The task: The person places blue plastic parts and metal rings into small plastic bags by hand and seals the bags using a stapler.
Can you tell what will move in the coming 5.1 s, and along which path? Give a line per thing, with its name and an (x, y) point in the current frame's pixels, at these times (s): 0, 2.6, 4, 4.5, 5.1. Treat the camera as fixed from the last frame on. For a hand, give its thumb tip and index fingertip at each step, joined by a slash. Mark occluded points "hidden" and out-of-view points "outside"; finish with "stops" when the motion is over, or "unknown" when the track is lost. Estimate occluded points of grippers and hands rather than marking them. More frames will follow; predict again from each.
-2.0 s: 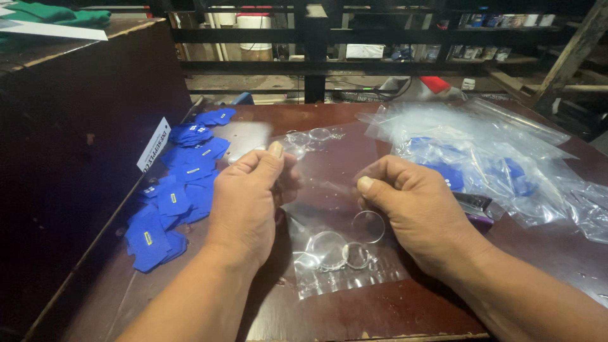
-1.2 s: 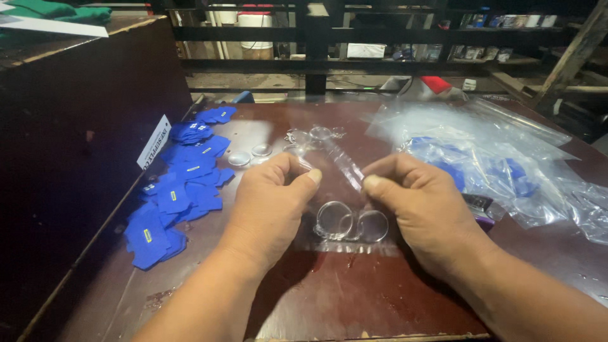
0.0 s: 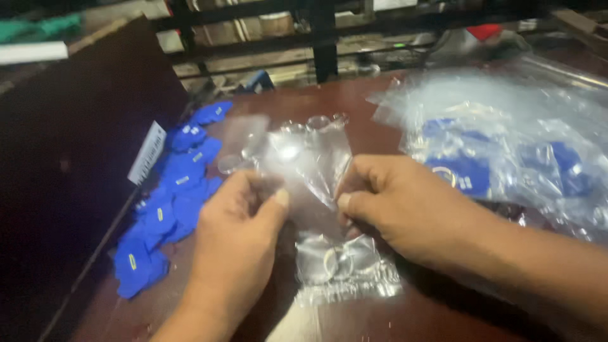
clear plastic bag with key rings: (328, 217) (334, 195) stops
flat blue piece with yellow label: (132, 262) (132, 262) (136, 210) (113, 232) (94, 223)
right hand: (345, 203)/(344, 219) (355, 178)/(357, 181) (363, 184)/(356, 181) (364, 180)/(359, 176) (360, 182)/(354, 179)

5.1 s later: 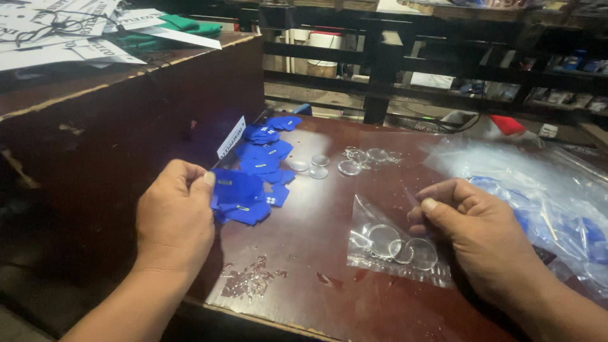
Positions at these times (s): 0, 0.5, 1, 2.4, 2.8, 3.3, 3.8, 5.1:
clear plastic bag with key rings: (404, 211) (405, 215) (397, 212) (396, 231) (394, 247) (394, 255) (395, 254) (389, 243)
flat blue piece with yellow label: (231, 185) (222, 169) (338, 181) (427, 201) (415, 210) (435, 191) (411, 163) (412, 157)
left hand: (208, 177)/(210, 186) (207, 179)/(210, 169) (322, 187)/(324, 189) (374, 204)/(380, 184) (380, 205)/(368, 170) (376, 197)/(378, 204) (375, 192)/(375, 203) (368, 175)/(369, 186)
right hand: (426, 203)/(420, 199) (426, 207)/(423, 203) (420, 207)/(418, 201) (434, 207)/(436, 208) (429, 213)/(425, 211) (443, 198)/(440, 201) (413, 173)/(413, 179) (414, 167)/(409, 166)

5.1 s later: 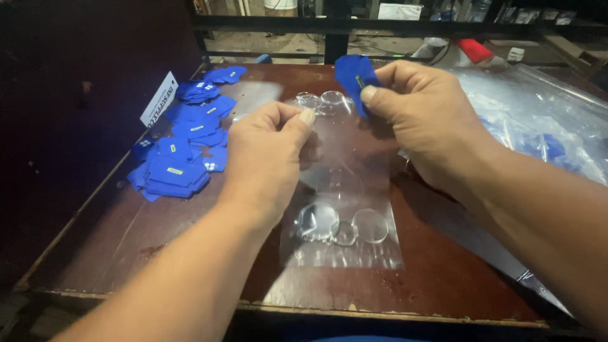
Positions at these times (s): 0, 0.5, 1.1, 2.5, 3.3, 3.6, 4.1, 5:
clear plastic bag with key rings: (342, 188) (336, 181) (336, 177) stops
flat blue piece with yellow label: (358, 83) (348, 88) (323, 177) (370, 151) (398, 109) (378, 57) (363, 74) (357, 75)
left hand: (310, 113)/(312, 126) (307, 118)/(308, 131) (304, 116)/(301, 126) (308, 138)/(315, 132) (305, 119)/(306, 134) (308, 126)/(310, 133) (308, 129)/(312, 134) (311, 124)/(313, 132)
right hand: (362, 95)/(356, 94) (353, 98)/(347, 99) (416, 117)/(404, 98) (394, 155)/(382, 131) (421, 119)/(410, 123) (399, 65)/(401, 69) (380, 81)/(382, 91) (375, 89)/(373, 90)

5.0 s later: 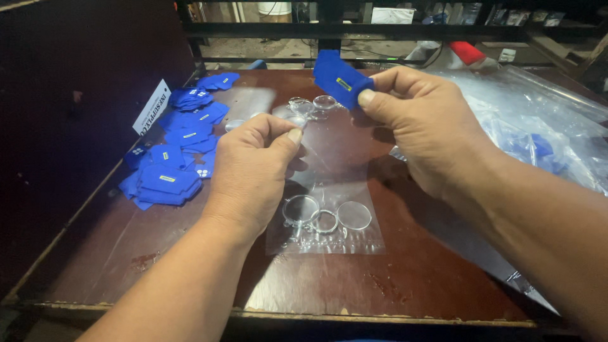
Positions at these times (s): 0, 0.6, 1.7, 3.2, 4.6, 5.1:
flat blue piece with yellow label: (343, 83) (336, 122) (348, 181) (371, 136) (338, 90) (339, 110)
left hand: (299, 132)/(302, 139) (296, 128)/(298, 134) (288, 126)/(295, 131) (288, 132)/(292, 136) (297, 131)/(297, 140) (296, 128)/(296, 135)
right hand: (360, 96)/(359, 97) (364, 109)/(356, 97) (361, 189)/(365, 183) (394, 141)/(382, 140) (353, 98)/(354, 103) (383, 93)/(370, 88)

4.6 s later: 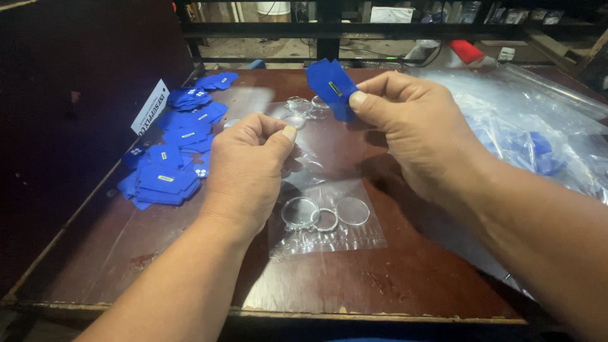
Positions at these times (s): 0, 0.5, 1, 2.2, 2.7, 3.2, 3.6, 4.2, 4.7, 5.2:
flat blue piece with yellow label: (334, 88) (335, 108) (342, 202) (350, 178) (372, 104) (335, 89) (334, 83) (327, 97) (333, 107) (328, 152)
right hand: (349, 97)/(350, 101) (379, 91)/(366, 86) (363, 157)/(356, 146) (363, 167)/(354, 168) (393, 113)/(388, 121) (354, 92)/(352, 99) (354, 87)/(353, 95) (344, 110)/(345, 114) (348, 124)/(340, 131) (358, 104)/(352, 113)

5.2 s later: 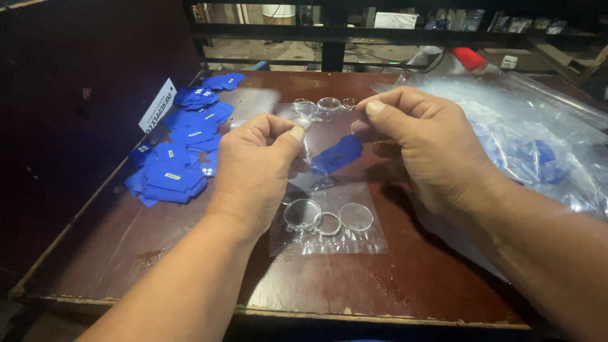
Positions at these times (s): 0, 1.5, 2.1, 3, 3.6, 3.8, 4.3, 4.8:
flat blue piece with yellow label: (337, 155) (359, 169) (364, 172) (339, 99) (347, 94) (349, 101) (348, 219) (356, 227)
right hand: (367, 108)/(361, 116) (373, 168)/(380, 176) (380, 168)/(360, 159) (352, 95)/(354, 113) (359, 101)/(359, 110) (359, 106)/(360, 119) (363, 115)/(356, 104) (365, 227)/(358, 216)

